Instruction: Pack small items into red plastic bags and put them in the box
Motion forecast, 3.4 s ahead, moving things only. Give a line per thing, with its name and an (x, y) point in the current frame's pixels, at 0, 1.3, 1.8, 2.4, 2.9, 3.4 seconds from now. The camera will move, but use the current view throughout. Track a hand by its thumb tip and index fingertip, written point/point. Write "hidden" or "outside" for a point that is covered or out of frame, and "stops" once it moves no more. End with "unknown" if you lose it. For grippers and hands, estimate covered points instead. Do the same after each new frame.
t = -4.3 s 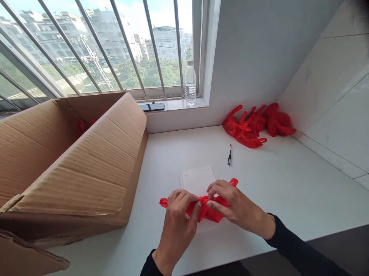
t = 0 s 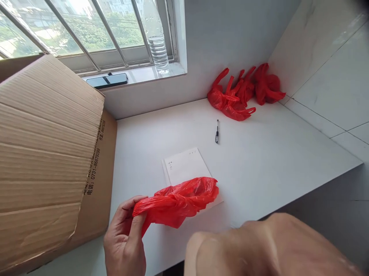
red plastic bag: (180, 201) (184, 200) (184, 201) (178, 208) (174, 210) (169, 212)
left hand: (145, 203)/(143, 200) (153, 201)/(152, 197) (153, 206)/(149, 198) (157, 209)/(154, 200) (132, 208)/(143, 206) (137, 219)/(142, 203)

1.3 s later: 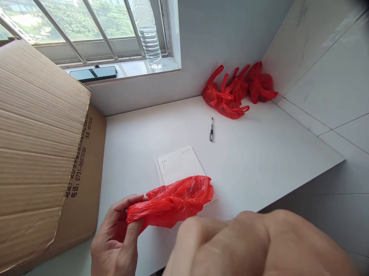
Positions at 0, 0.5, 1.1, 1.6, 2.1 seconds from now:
red plastic bag: (176, 201) (176, 202) (168, 211) (164, 212) (159, 215)
left hand: (142, 204)/(141, 199) (142, 209)/(139, 200) (146, 212)/(143, 203) (118, 213)/(131, 209) (123, 225)/(130, 206)

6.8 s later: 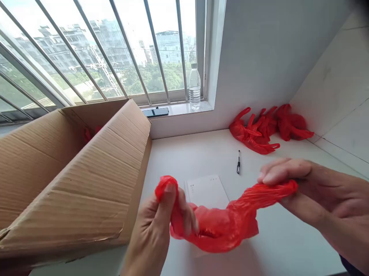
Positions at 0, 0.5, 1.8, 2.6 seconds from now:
red plastic bag: (216, 226) (215, 243) (211, 224) (207, 216)
left hand: (177, 185)/(186, 212) (215, 195)/(216, 224) (168, 233)/(177, 217) (199, 233)/(206, 209)

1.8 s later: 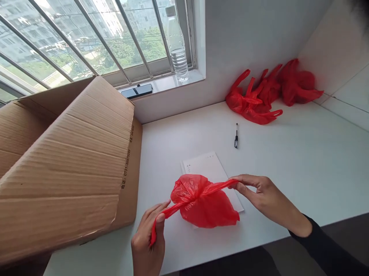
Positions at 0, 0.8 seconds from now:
red plastic bag: (205, 203) (202, 194)
left hand: (162, 217)/(169, 201) (197, 209)/(201, 188)
right hand: (232, 181)/(224, 180) (213, 206)/(204, 187)

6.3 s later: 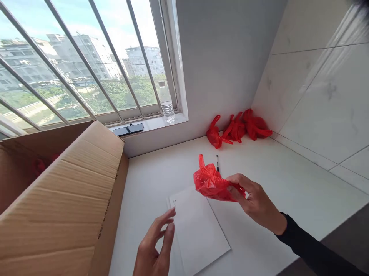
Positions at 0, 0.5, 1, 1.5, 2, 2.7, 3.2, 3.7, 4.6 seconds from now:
red plastic bag: (214, 184) (199, 236) (196, 236) (191, 236) (189, 232) (190, 232) (191, 232) stops
left hand: (173, 224)/(176, 211) (186, 241)/(187, 222) (182, 245)/(187, 239) (170, 243)/(169, 231) (201, 254)/(212, 250) (199, 260)/(210, 275) (200, 256)/(209, 256) (203, 259)/(210, 255) (187, 248)/(195, 230)
right hand: (230, 187)/(224, 187) (215, 249)/(206, 242) (212, 247)/(199, 236) (214, 247)/(205, 254) outside outside outside outside (210, 248)/(205, 239)

